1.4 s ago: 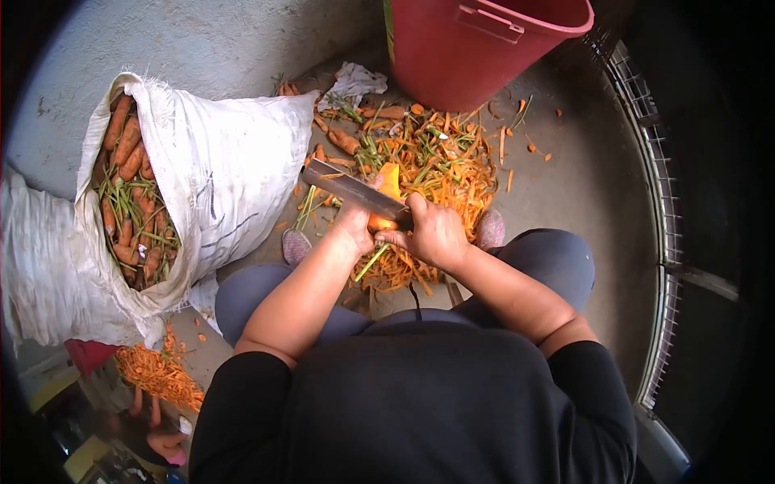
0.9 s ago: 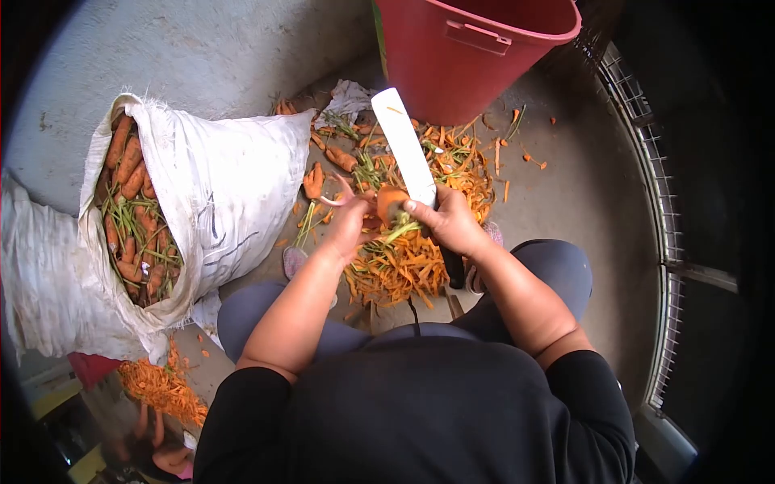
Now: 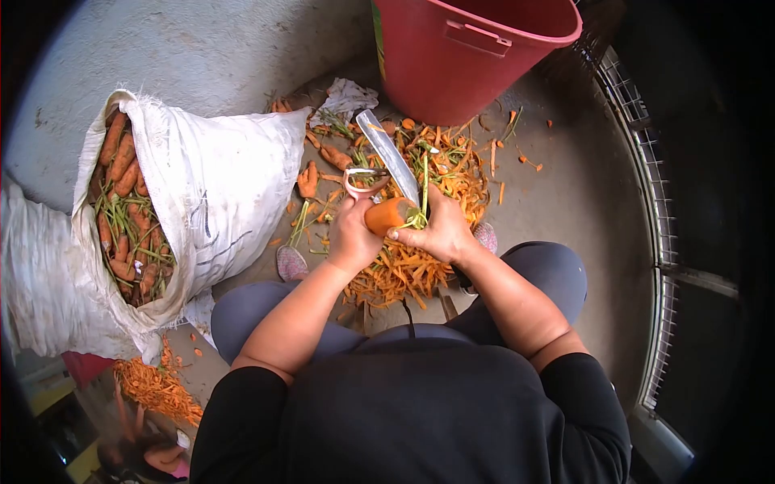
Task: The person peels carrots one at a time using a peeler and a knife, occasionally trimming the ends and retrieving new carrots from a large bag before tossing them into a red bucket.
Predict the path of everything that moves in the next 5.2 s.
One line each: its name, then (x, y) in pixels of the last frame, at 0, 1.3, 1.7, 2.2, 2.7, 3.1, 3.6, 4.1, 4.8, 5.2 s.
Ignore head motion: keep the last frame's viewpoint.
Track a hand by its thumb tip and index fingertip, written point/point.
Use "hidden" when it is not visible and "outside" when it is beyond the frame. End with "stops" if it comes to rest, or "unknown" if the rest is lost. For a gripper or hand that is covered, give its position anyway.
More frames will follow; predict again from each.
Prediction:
large knife with black handle: (411, 194) (420, 227) (429, 241) (436, 247) (412, 236) (450, 208) (571, 297) stops
pink Y-shaped peeler: (362, 190) (353, 186) (347, 214) outside (114, 199) (136, 168) (99, 225) (201, 262) (415, 208) (403, 225)
carrot with long green stems: hidden hidden hidden hidden hidden hidden (120, 195) (239, 262) (392, 234) (393, 239)
left hand: (385, 221)/(377, 211) (364, 220)/(363, 202) (377, 243)/(366, 226) outside (135, 199)/(128, 194) (155, 172)/(148, 170) (127, 219)/(116, 219) (239, 333)/(259, 287) (383, 273)/(371, 262) (371, 262)/(361, 227)
right hand: (390, 238)/(420, 197) (410, 204)/(408, 228) (429, 188)/(406, 222) (421, 193)/(412, 225) (397, 225)/(403, 232) (442, 249)/(464, 208) (554, 337)/(584, 314) (392, 258)/(371, 253) (390, 223)/(399, 200) (402, 239)/(399, 242)

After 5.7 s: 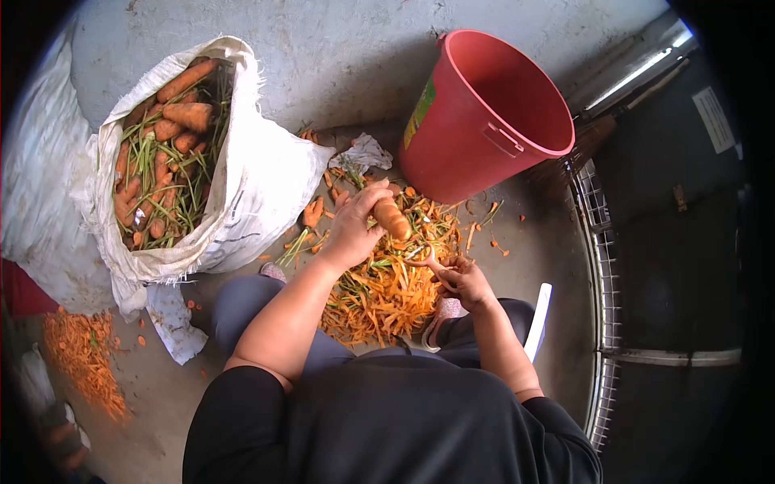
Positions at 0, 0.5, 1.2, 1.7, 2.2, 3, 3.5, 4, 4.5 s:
pink Y-shaped peeler: (431, 261) (449, 232) (488, 194) (488, 208) (412, 260) (470, 225) (472, 237) (483, 234) (471, 237)
carrot with long green stems: (390, 215) (397, 217) (407, 240) (407, 245) (400, 249) (413, 253) (424, 258) stops
left hand: (393, 221)/(388, 195) (383, 210)/(397, 222) (400, 229)/(414, 235) (393, 232)/(409, 242) (394, 235)/(416, 247) (403, 240)/(416, 251) (416, 248)/(429, 252) (411, 246)/(424, 250) (414, 247)/(422, 252)
right hand: (442, 266)/(440, 266) (493, 219)/(491, 223) (515, 178)/(517, 185) (513, 187)/(517, 198) (416, 219)/(434, 234) (492, 203)/(495, 217) (493, 215)/(494, 225) (503, 220)/(506, 228) (490, 223)/(493, 230)

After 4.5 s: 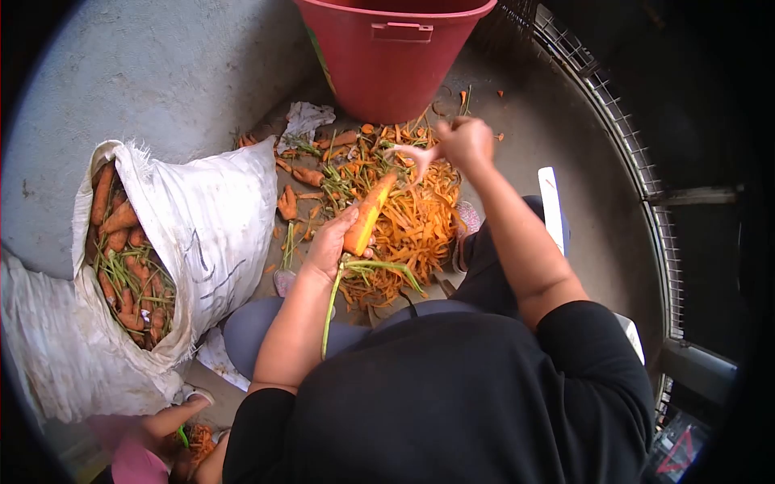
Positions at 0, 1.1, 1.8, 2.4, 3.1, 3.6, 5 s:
pink Y-shaped peeler: (424, 156) (428, 145) (404, 185) (431, 153) (375, 225) (382, 222) (688, 376)
right hand: (436, 130)/(446, 134) (445, 109)/(458, 124) (409, 141)/(422, 151) (439, 121)/(452, 134) (373, 174)/(394, 181) (380, 175)/(395, 177) unknown

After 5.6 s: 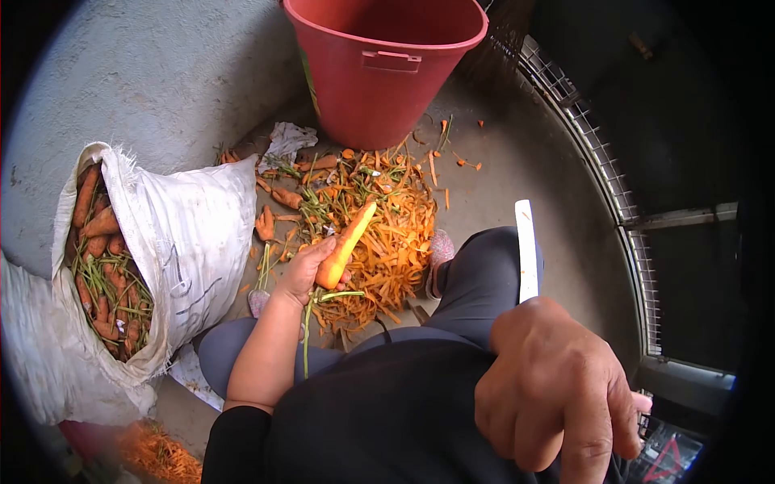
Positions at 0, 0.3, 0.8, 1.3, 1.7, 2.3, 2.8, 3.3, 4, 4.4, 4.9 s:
pink Y-shaped peeler: (641, 403) (560, 286) (409, 180) (409, 185) (374, 211) (410, 180) (366, 223) (354, 251) (396, 177) (395, 196) (384, 206)
carrot with long green stems: (345, 246) (340, 244) (341, 251) (338, 249) (341, 256) (336, 253) (334, 256) (340, 255) (345, 258) (330, 234) (333, 263)
left hand: (330, 240)/(347, 243) (327, 239)/(346, 234) (327, 243)/(346, 244) (330, 243)/(345, 241) (330, 244)/(350, 244) (326, 243)/(344, 237) (324, 243)/(346, 239) (326, 240)/(346, 244) (337, 249)/(354, 245) (324, 229)/(335, 215) (325, 241)/(346, 248)
right hand: (662, 448)/outside (531, 215)/(496, 247) (425, 147)/(436, 158) (419, 151)/(434, 161) (378, 171)/(392, 184) (420, 149)/(435, 163) (362, 183)/(383, 193) (342, 208)/(363, 210) (404, 143)/(416, 157) (397, 158)/(404, 172) (388, 152)/(401, 160)

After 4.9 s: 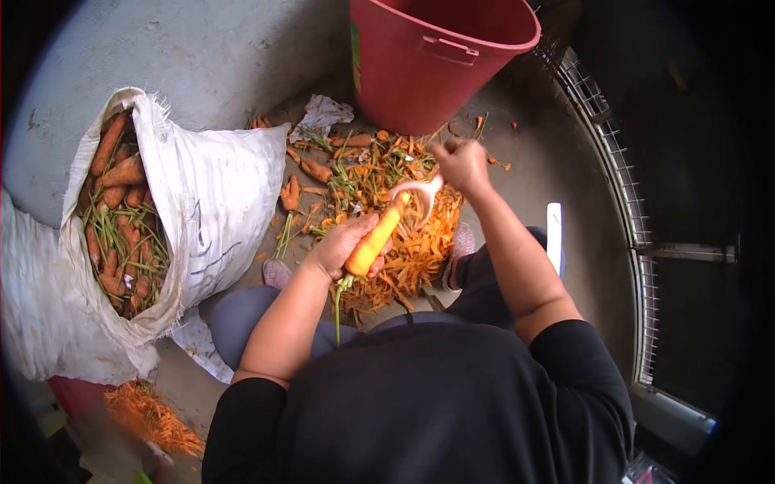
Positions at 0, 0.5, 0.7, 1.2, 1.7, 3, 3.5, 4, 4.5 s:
pink Y-shaped peeler: (429, 189) (439, 171) (391, 232) (447, 170) (431, 164) (427, 179) (435, 171) (437, 176) (444, 174)
carrot with long green stems: (375, 237) (376, 229) (377, 223) (371, 189) (375, 230) stops
left hand: (372, 213)/(391, 224) (370, 213)/(388, 221) (367, 208)/(384, 215) (378, 207)/(363, 180) (367, 214)/(390, 227) (372, 218)/(388, 219) (378, 223)/(390, 217) (382, 230)/(401, 226) (382, 250)/(411, 223)
right hand: (441, 136)/(450, 146) (446, 134)/(455, 146) (385, 182)/(406, 186) (453, 145)/(455, 162) (441, 134)/(452, 146) (436, 147)/(446, 159) (442, 141)/(453, 154) (447, 139)/(450, 153) (465, 147)/(470, 166)

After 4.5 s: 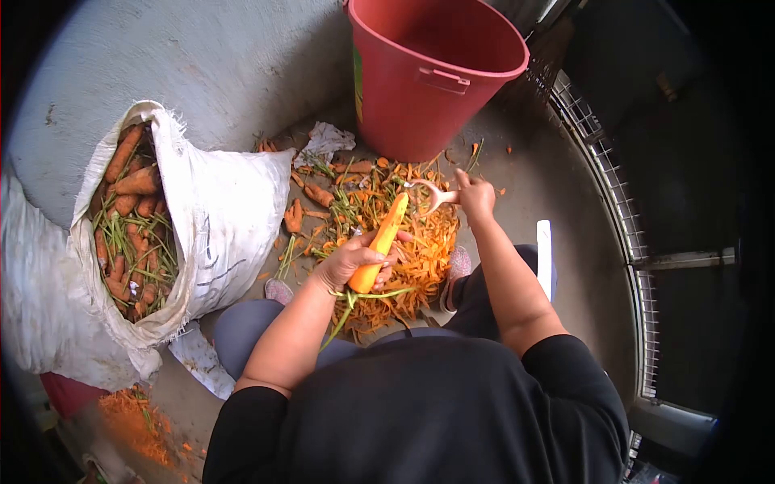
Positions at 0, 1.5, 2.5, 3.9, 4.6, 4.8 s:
large knife with black handle: (544, 266) (536, 286) (422, 203) (357, 226) (429, 225) (435, 222)
pink Y-shaped peeler: (438, 196) (367, 223) (369, 200) hidden (365, 203) (373, 203)
carrot with long green stems: (379, 244) (393, 234) (402, 221) (360, 241) (397, 217) (397, 214)
left hand: (380, 259)/(407, 238) (406, 255)/(400, 244) (402, 238)/(387, 218) (337, 199)/(360, 210) (385, 221)/(377, 237) (391, 221)/(384, 236)
right hand: (457, 170)/(463, 189) (547, 239)/(532, 250) (403, 214)/(425, 213) (357, 260)/(380, 244) (427, 204)/(426, 225) (431, 209)/(427, 223)

